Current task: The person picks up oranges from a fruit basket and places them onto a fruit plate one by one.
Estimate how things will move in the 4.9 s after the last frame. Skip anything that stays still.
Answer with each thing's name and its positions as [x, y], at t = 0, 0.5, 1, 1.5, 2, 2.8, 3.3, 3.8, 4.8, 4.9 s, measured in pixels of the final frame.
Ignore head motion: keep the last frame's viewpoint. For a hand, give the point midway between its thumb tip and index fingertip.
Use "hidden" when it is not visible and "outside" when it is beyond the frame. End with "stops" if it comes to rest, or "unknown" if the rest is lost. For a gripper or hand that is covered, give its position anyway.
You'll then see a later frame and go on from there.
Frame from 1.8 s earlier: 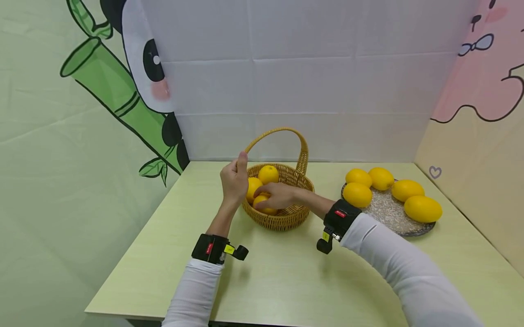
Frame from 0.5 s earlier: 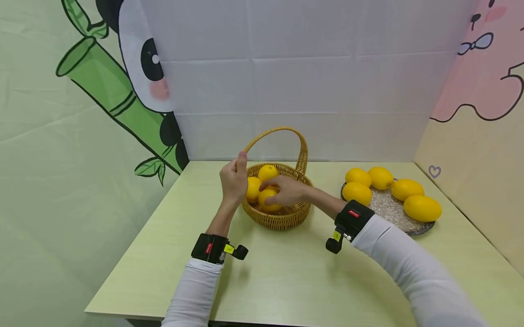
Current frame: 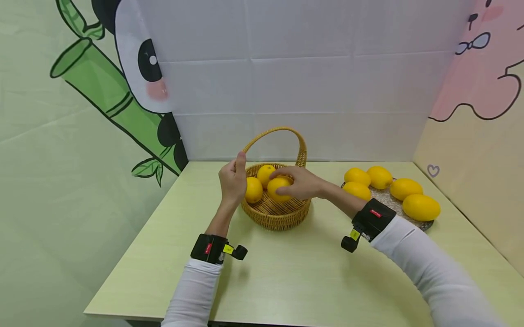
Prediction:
yellow citrus fruit: [280, 190] [301, 184] [318, 184] [328, 191] [349, 190] [375, 196] [385, 201] [393, 208] [398, 223] [398, 224]
right hand: [266, 185] [285, 179] [304, 178] [318, 183] [338, 182] [364, 189] [372, 198] [376, 210] [379, 224] [379, 225]

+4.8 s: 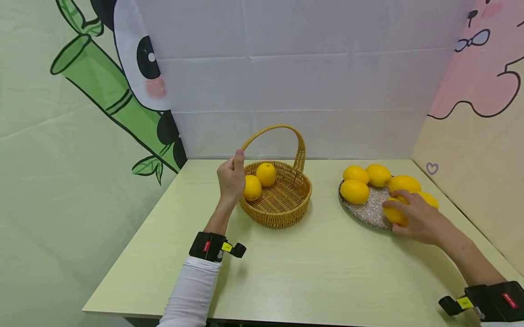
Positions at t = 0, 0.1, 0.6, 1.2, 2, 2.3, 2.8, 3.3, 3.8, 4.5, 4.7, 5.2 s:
right hand: [379, 215] [379, 216] [380, 219] [380, 215] [369, 200] [360, 196] [338, 188] [311, 186] [289, 182] [262, 181] [254, 183] [244, 187]

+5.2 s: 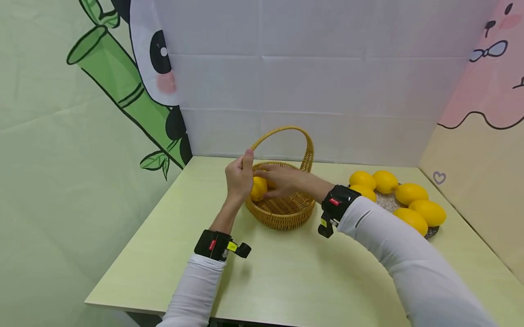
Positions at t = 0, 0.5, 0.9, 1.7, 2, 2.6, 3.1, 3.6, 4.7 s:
yellow citrus fruit: [258, 188] [258, 188] [254, 191] [258, 190] [260, 189] [270, 185] [281, 184] [295, 186] [343, 185]
right hand: [250, 186] [241, 189] [240, 192] [245, 192] [248, 192] [258, 187] [268, 185] [281, 186] [329, 188]

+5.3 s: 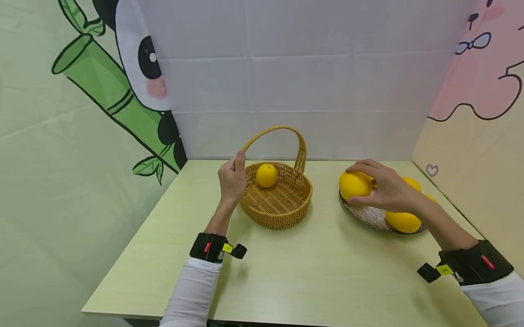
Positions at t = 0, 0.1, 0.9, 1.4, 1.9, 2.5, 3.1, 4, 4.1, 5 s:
yellow citrus fruit: [355, 185] [358, 186] [377, 196] [376, 204] [373, 208] [369, 211] stops
right hand: [340, 188] [343, 188] [361, 196] [359, 204] [356, 208] [354, 212] [354, 210] [354, 205] [355, 204] [347, 185]

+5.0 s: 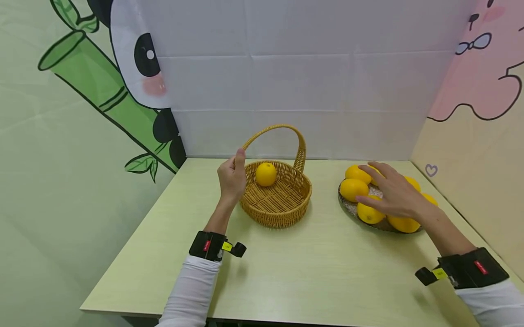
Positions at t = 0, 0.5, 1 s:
right hand: [350, 183] [322, 180] [289, 179]

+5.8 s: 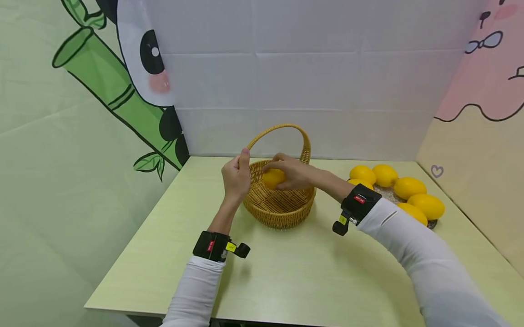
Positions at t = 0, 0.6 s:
yellow citrus fruit: [274, 178] [288, 178]
right hand: [262, 181] [275, 179]

